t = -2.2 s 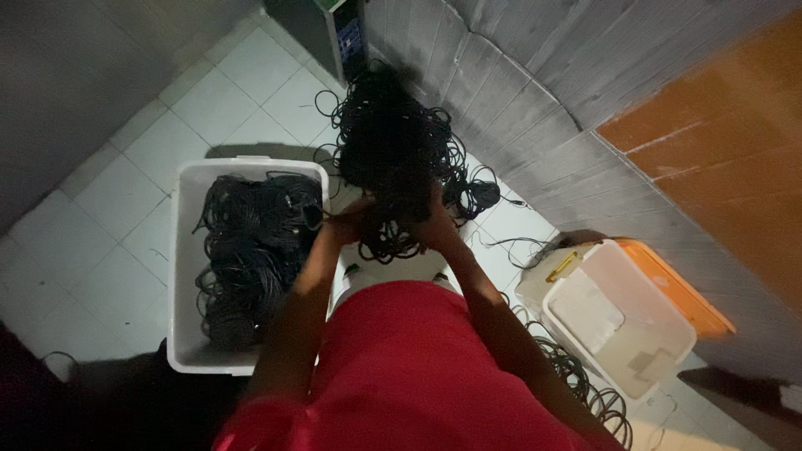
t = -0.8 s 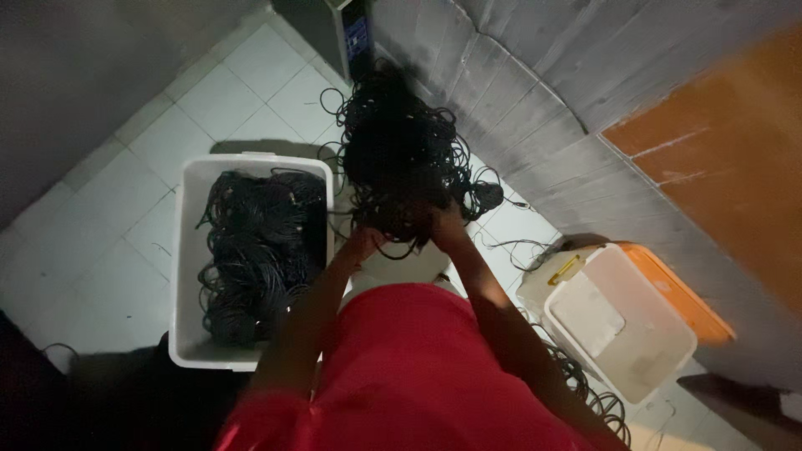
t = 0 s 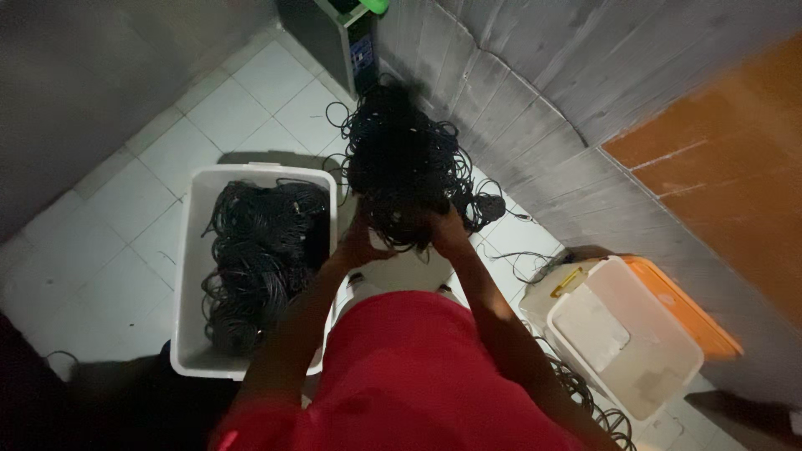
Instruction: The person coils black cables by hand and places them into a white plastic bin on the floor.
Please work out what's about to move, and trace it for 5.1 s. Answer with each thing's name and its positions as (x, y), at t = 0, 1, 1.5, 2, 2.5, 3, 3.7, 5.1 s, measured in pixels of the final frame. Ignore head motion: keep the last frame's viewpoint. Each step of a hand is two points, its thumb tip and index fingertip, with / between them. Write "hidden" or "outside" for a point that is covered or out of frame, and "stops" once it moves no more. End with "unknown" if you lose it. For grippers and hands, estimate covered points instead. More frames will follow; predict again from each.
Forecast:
black cable coil: (401, 215) (400, 231) (398, 232) (408, 209) (411, 214) (405, 220) (409, 229) (401, 222)
left hand: (396, 256)/(371, 196) (394, 221)/(394, 205) (362, 197)/(375, 199) (397, 201)/(393, 197) (417, 222)/(406, 196) (419, 225)/(413, 204) (419, 247)/(411, 212) (358, 236)/(379, 234)
right hand: (422, 214)/(416, 212) (424, 222)/(418, 224) (422, 240)/(421, 223) (415, 218)/(422, 221) (415, 213)/(413, 210) (415, 213)/(403, 195) (417, 210)/(414, 209) (424, 226)/(409, 215)

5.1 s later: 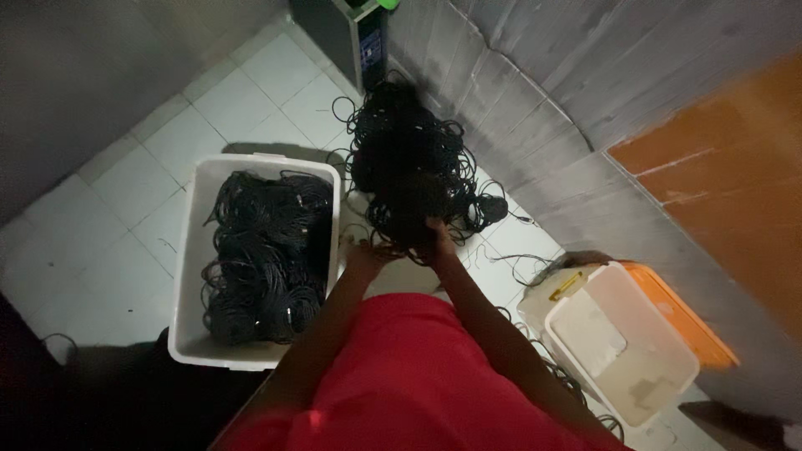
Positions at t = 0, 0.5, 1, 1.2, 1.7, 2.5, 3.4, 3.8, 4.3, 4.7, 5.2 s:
black cable coil: (406, 218) (405, 233) (401, 243) (396, 240) (396, 217) (306, 274) (218, 257) (213, 253) (214, 254) (219, 255) (224, 248)
left hand: (361, 230)/(383, 229) (371, 209)/(390, 204) (375, 204)/(391, 203) (387, 215)/(399, 220) (388, 205)/(385, 201) (288, 270)/(309, 262) (226, 263)/(227, 266) (210, 262)/(212, 266) (240, 258)/(228, 271) (260, 272)/(240, 268) (262, 265)/(242, 267)
right hand: (428, 223)/(413, 211) (432, 229)/(408, 223) (429, 228)/(405, 227) (418, 220)/(401, 228) (404, 209)/(417, 193) (311, 262)/(334, 240) (237, 250)/(258, 238) (225, 243)/(242, 228) (248, 263)/(236, 256) (255, 261)/(241, 253) (266, 264)/(254, 257)

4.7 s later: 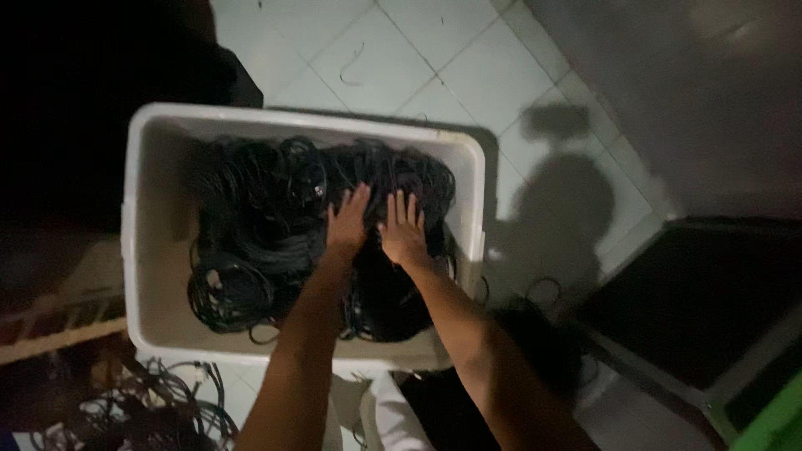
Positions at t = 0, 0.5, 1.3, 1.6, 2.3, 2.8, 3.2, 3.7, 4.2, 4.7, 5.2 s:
black cable coil: hidden hidden hidden hidden hidden (553, 439) (536, 427) (526, 445) outside outside outside
left hand: (364, 221)/(368, 189) (376, 230)/(371, 197) (369, 360)/(373, 328) (363, 424)/(381, 405) outside/(497, 443) (556, 438)/(571, 423) (540, 428)/(555, 414) (546, 427)/(560, 419) outside outside outside
right hand: (381, 224)/(393, 195) (378, 229)/(388, 204) (364, 369)/(376, 344) (360, 414)/(383, 393) outside (536, 449)/(568, 445) (528, 439)/(558, 424) (521, 419)/(537, 420) outside outside outside

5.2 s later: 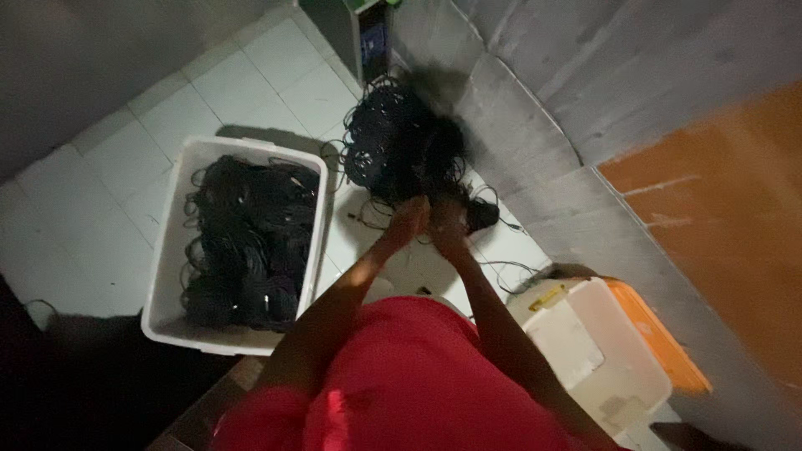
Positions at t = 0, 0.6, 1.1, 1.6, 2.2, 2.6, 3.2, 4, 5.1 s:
black cable coil: (429, 200) (412, 212) (408, 201) (432, 206) (418, 203) (410, 190) (416, 187) (430, 189) (414, 191)
left hand: (421, 204)/(419, 212) (410, 221)/(413, 233) (403, 189)/(408, 210) (421, 222)/(413, 241) (411, 216)/(403, 236) (389, 184)/(401, 218) (410, 209)/(409, 231) (417, 219)/(411, 236) (418, 206)/(413, 225)
right hand: (429, 214)/(435, 198) (420, 227)/(405, 237) (403, 260)/(397, 255) (463, 212)/(437, 203) (412, 223)/(413, 231) (428, 217)/(420, 207) (431, 197)/(409, 213) (428, 199)/(419, 207) (423, 206)/(415, 200)

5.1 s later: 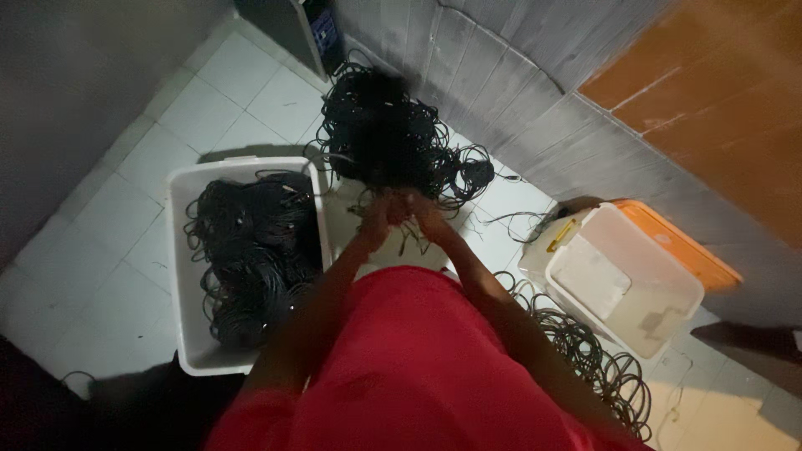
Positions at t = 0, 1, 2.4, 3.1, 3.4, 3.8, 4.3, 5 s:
black cable coil: (396, 185) (397, 209) (408, 214) (402, 209) (408, 200) (404, 203) (400, 201) (409, 199)
left hand: (403, 199)/(402, 219) (388, 182)/(402, 200) (400, 242)/(401, 219) (402, 194)/(393, 194) (397, 189)/(392, 192) (392, 185)/(382, 192) (385, 166)/(370, 151) (397, 177)/(393, 180)
right hand: (408, 199)/(400, 195) (405, 226)/(403, 193) (405, 241)/(416, 187) (407, 221)/(421, 180) (413, 207)/(446, 173) (406, 227)/(402, 211) (394, 221)/(392, 211) (426, 189)/(422, 186)

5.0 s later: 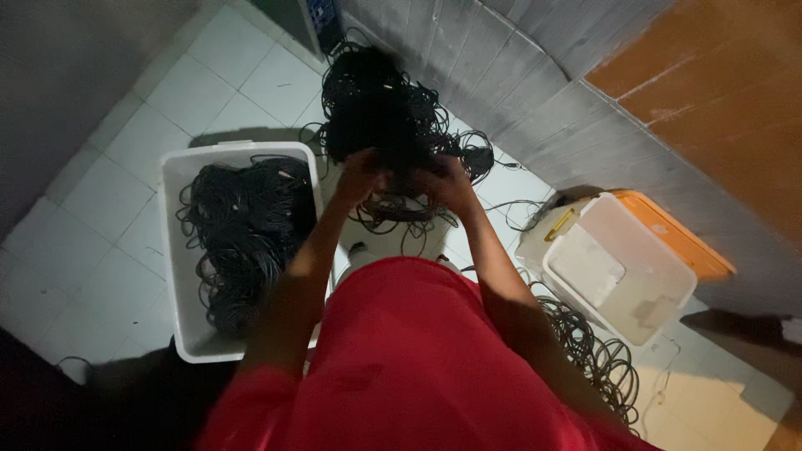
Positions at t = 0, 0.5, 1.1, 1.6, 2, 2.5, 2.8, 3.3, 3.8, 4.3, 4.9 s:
black cable coil: (401, 183) (396, 185) (391, 184) (387, 181) (395, 186) (401, 187) (401, 191) (395, 179) (385, 183) (374, 216) (356, 218)
left hand: (387, 161)/(384, 164) (396, 185)/(396, 169) (360, 164)/(355, 152) (362, 164)/(336, 130) (388, 182)/(359, 143) (358, 148)/(380, 150) (356, 139)/(378, 142) (368, 138)/(385, 136) (368, 156)/(374, 150) (355, 198)/(356, 191) (364, 229)/(333, 223)
right hand: (418, 172)/(414, 169) (400, 183)/(404, 181) (403, 183)/(399, 175) (403, 180)/(401, 170) (402, 176)/(396, 173) (420, 169)/(415, 159) (418, 176)/(412, 172) (416, 171)/(409, 151) (376, 211)/(392, 152) (369, 245)/(368, 216) (368, 237)/(368, 228)

